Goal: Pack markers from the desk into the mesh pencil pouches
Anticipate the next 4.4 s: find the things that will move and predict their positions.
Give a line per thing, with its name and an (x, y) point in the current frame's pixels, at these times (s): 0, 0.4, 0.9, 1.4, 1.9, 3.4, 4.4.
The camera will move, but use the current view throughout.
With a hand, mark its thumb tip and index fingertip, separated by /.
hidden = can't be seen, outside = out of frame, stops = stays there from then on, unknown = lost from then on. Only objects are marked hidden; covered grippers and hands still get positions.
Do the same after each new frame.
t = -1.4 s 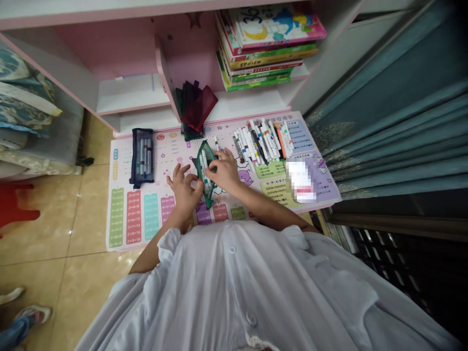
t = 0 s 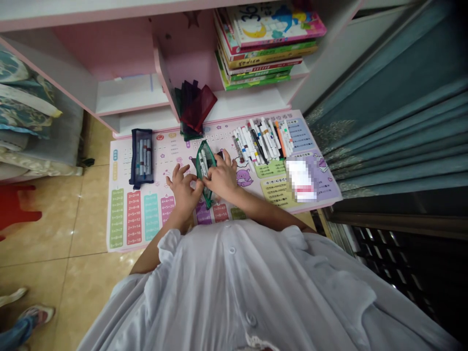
green mesh pencil pouch: (206, 173) (207, 173) (207, 172) (207, 173) (206, 173) (204, 185) (210, 182)
white marker with gray tip: (205, 164) (206, 173) hidden hidden hidden hidden hidden
gray marker: (238, 148) (238, 148) (238, 148) (233, 147) (208, 169) hidden hidden
left hand: (198, 182)/(198, 183) (197, 182)/(198, 183) (198, 182)/(198, 183) (198, 182)/(198, 183) (197, 182)/(198, 183) (199, 185)/(204, 184) (189, 187)/(190, 185)
right hand: (204, 178)/(208, 178) (211, 165)/(214, 167) (236, 156)/(238, 151) (233, 157)/(234, 157) (208, 177)/(212, 178) (214, 176)/(212, 177) (219, 181)/(218, 177)

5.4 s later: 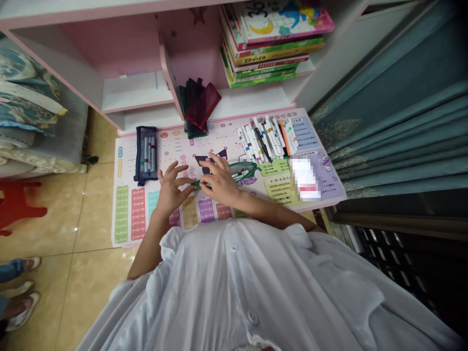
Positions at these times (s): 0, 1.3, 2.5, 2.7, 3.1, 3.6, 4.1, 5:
right hand: (202, 182)/(202, 186) (209, 181)/(210, 185) (220, 177)/(220, 183) (222, 177)/(222, 182) (226, 176)/(226, 181) (229, 176)/(230, 181) (234, 174)/(234, 179) (240, 172)/(241, 176)

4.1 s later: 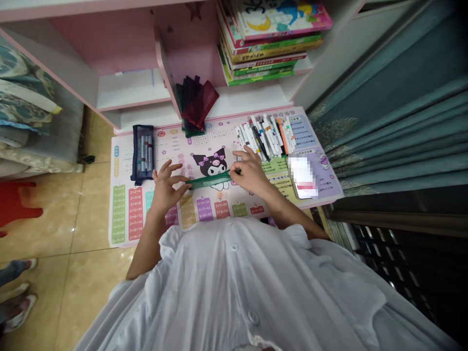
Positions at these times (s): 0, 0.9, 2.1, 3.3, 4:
green mesh pencil pouch: (220, 177) (220, 177) (221, 175) (222, 174) (229, 173)
left hand: (190, 183)/(188, 183) (190, 183)/(189, 183) (189, 183)/(188, 183) (190, 182)/(188, 183) (212, 184)/(210, 179)
right hand: (232, 172)/(232, 178) (238, 171)/(239, 175) (250, 167)/(250, 171) (259, 161)/(258, 165) (257, 163)/(255, 167)

